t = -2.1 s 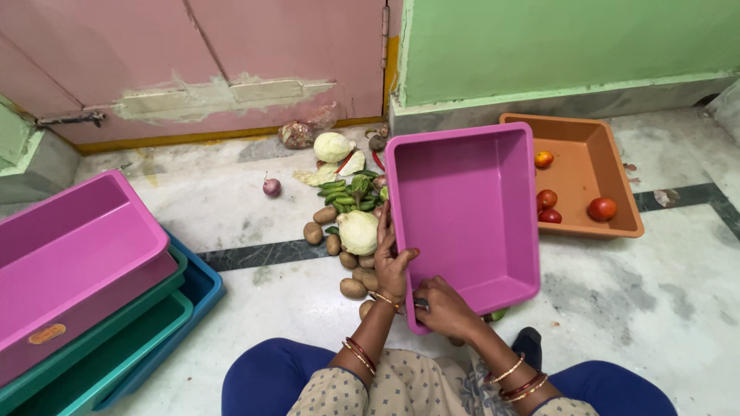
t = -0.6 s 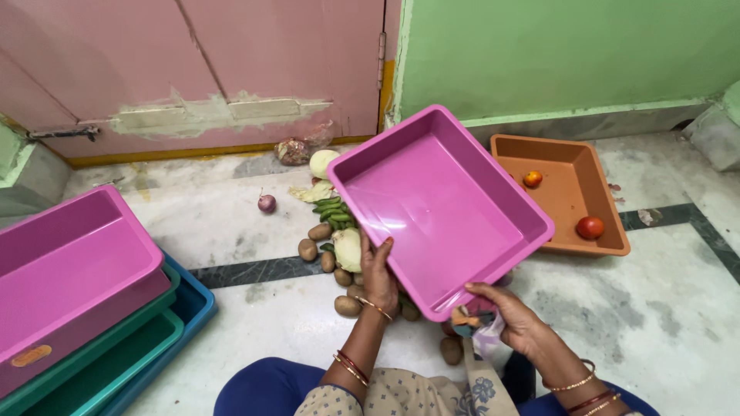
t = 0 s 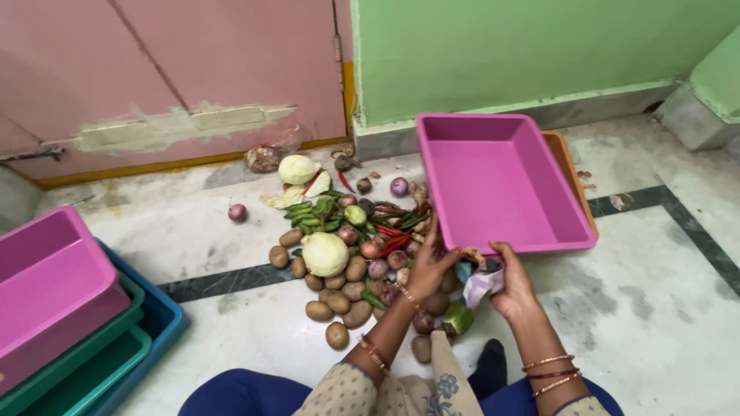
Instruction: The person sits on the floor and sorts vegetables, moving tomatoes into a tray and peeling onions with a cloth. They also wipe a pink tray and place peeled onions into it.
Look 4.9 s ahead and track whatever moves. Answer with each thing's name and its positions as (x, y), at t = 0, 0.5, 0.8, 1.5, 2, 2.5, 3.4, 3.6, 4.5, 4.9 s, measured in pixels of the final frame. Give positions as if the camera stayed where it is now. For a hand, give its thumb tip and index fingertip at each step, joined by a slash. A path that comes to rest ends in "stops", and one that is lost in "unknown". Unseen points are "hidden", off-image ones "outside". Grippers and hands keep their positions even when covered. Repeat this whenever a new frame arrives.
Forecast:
pink plastic tray: (503, 185) (548, 200) (546, 193) (546, 186) (543, 185) (647, 234) (638, 346) stops
lilac and dark patterned cloth: (480, 277) (507, 270) (506, 268) (510, 256) (508, 252) (549, 267) (544, 320) (502, 292) (469, 340) (476, 340)
left hand: (460, 252)/(437, 209) (497, 244)/(483, 215) (496, 250)/(487, 217) (500, 254)/(494, 220) (502, 257)/(492, 230) (535, 280)/(533, 248) (554, 341)/(553, 315) (463, 327)/(465, 302) (419, 410)/(410, 396) (411, 363)/(399, 358)
right hand: (493, 243)/(487, 250) (529, 242)/(520, 242) (535, 236)/(519, 243) (537, 224)/(519, 233) (525, 223)/(523, 226) (581, 261)/(574, 252) (559, 300)/(554, 297) (519, 284)/(522, 276) (465, 342)/(462, 321) (466, 339)/(465, 318)

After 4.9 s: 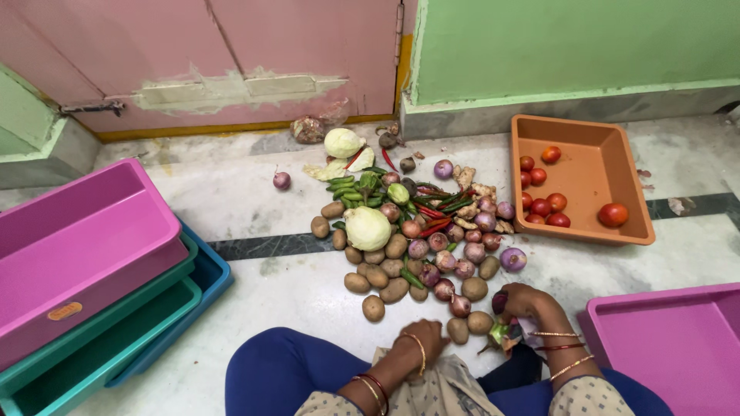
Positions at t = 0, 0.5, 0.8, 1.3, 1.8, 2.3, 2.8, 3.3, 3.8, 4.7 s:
lilac and dark patterned cloth: (515, 325) (501, 332) (509, 329) (490, 306) (451, 304) (439, 309) (439, 312) (447, 313) (445, 313) (443, 307)
small pinkish onion: (444, 289) (442, 288) (446, 289) (446, 288) (437, 286) (440, 271) (438, 276) (440, 272) (436, 270) (431, 270)
left hand: (451, 338)/(438, 332) (451, 333)/(457, 303) (450, 322)/(452, 293) (441, 290)/(444, 277) (435, 283)/(434, 272) (437, 272)/(444, 268) (422, 268)/(432, 270) (430, 267)/(450, 274) (433, 266)/(448, 273) (432, 265)/(439, 262)
right hand: (504, 322)/(504, 303) (481, 327)/(488, 315) (491, 304)/(497, 302) (464, 283)/(477, 262) (442, 294)/(452, 272) (448, 275)/(455, 258) (451, 272)/(445, 265) (450, 268)/(443, 263) (435, 280)/(439, 259) (443, 265)/(435, 256)

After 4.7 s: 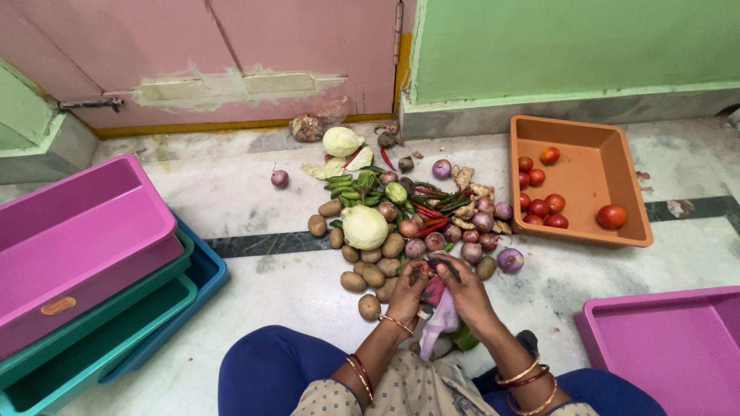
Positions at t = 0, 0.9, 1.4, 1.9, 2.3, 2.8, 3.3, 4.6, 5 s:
lilac and dark patterned cloth: (438, 310) (427, 311) (437, 313) (441, 308) (448, 304) (435, 318) (432, 318) (431, 325) (430, 337)
left hand: (427, 267)/(435, 264) (416, 263)/(420, 250) (420, 264)/(426, 258) (419, 262)/(427, 257) (415, 260)/(421, 259) (435, 275)/(429, 263) (425, 268)/(422, 264) (415, 267)/(423, 254) (409, 264)/(420, 257)
right hand: (439, 267)/(431, 258) (417, 292)/(420, 254) (426, 285)/(434, 255) (433, 277)/(442, 267) (447, 267)/(451, 266) (428, 270)/(425, 256) (440, 264)/(434, 252) (432, 267)/(433, 250) (428, 291)/(439, 268)

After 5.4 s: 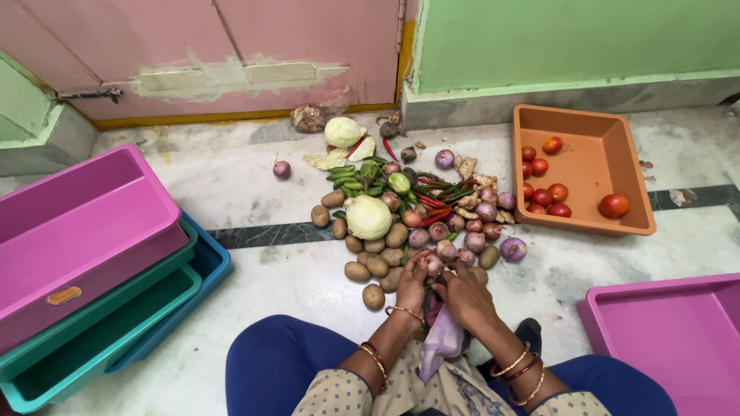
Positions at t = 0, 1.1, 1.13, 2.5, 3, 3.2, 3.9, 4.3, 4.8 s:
lilac and dark patterned cloth: (439, 329) (454, 320) (454, 320) (448, 330) (462, 308) (469, 286) (455, 306) (447, 306) (450, 301)
small pinkish onion: (434, 265) (607, 267) (623, 270) (604, 315) stops
left hand: (424, 257)/(430, 252) (457, 271)/(462, 254) (456, 272)/(461, 255) (438, 301)/(445, 287) (442, 280)/(432, 258) (438, 266)/(429, 250) (443, 271)/(435, 257) (448, 275)/(440, 256) (450, 272)/(443, 250)
right hand: (434, 288)/(443, 275) (596, 275)/(603, 257) (606, 279)/(612, 263) (447, 303)/(469, 278) (468, 288)/(458, 257) (478, 267)/(468, 237) (457, 259)/(446, 250) (454, 263)/(445, 250) (464, 256)/(454, 247)

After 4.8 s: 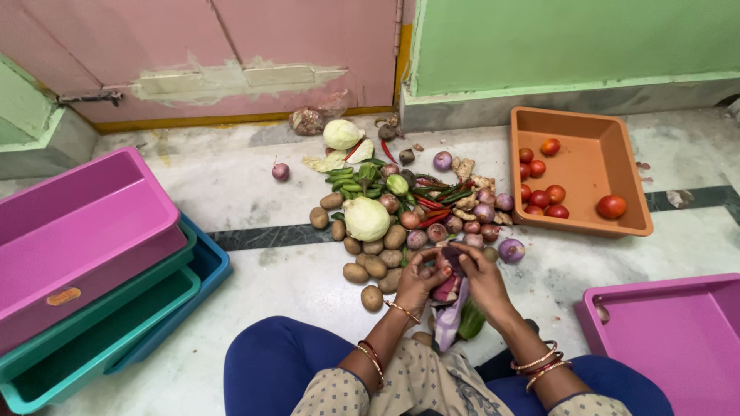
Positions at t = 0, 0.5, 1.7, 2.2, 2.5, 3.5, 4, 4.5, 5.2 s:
lilac and dark patterned cloth: (449, 300) (451, 289) (458, 310) (452, 297) (450, 301) (456, 305) (454, 306) (452, 308) (435, 267)
small reddish onion: (441, 266) (430, 268) (436, 271) (429, 271) (434, 267) (442, 266) (439, 268) (435, 260) (637, 312)
left hand: (448, 271)/(441, 250) (439, 268)/(431, 248) (450, 278)/(442, 257) (418, 252)/(433, 255) (424, 255)/(435, 249) (442, 267)/(443, 253) (436, 263)/(435, 253) (431, 259)/(427, 248) (457, 298)/(457, 280)
right hand: (462, 256)/(452, 247) (434, 272)/(438, 245) (447, 264)/(440, 250) (439, 271)/(437, 239) (443, 266)/(439, 243) (449, 263)/(447, 257) (455, 264)/(459, 259) (438, 282)/(441, 243) (616, 290)/(618, 283)

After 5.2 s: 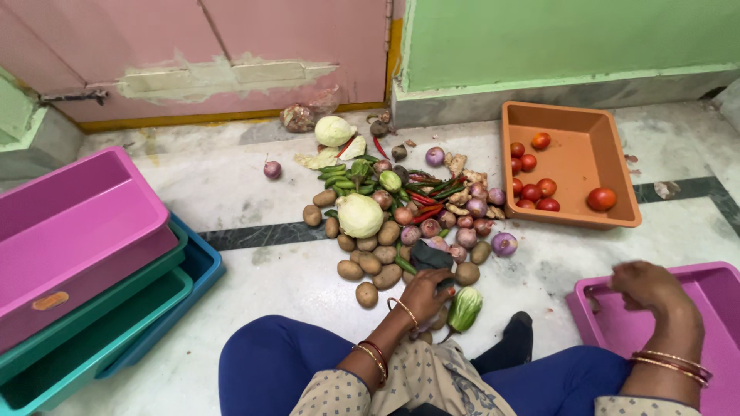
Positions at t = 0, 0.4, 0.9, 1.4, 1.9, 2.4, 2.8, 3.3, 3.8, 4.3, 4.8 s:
lilac and dark patterned cloth: (430, 263) (429, 265) (428, 270) (426, 268) (428, 297) (428, 297) (428, 297) (430, 282) (427, 256) (436, 266) (426, 281)
small reddish onion: (630, 300) (610, 314) (611, 323) (608, 329) (604, 334) stops
pale pink onion: (438, 244) (438, 244) (438, 244) (438, 244) (438, 244) (439, 258) (417, 247) (408, 256) (416, 255) (431, 253) (423, 254)
left hand: (453, 293)/(453, 276) (449, 292)/(446, 274) (449, 298)/(442, 276) (446, 284)/(442, 271) (422, 265)/(417, 250) (425, 269)/(422, 250) (414, 247)/(412, 239) (405, 251)/(402, 240) (422, 260)/(415, 247) (428, 259)/(426, 245) (415, 250)/(428, 252)
right hand: (609, 280)/(611, 273) (593, 297)/(605, 310) (601, 299)/(603, 309) (561, 252)/(563, 245) (452, 264)/(430, 239) (445, 268)/(436, 247) (433, 257)/(433, 232) (446, 270)/(449, 257) (423, 267)/(420, 242) (435, 255)/(442, 234) (436, 255)/(431, 237)

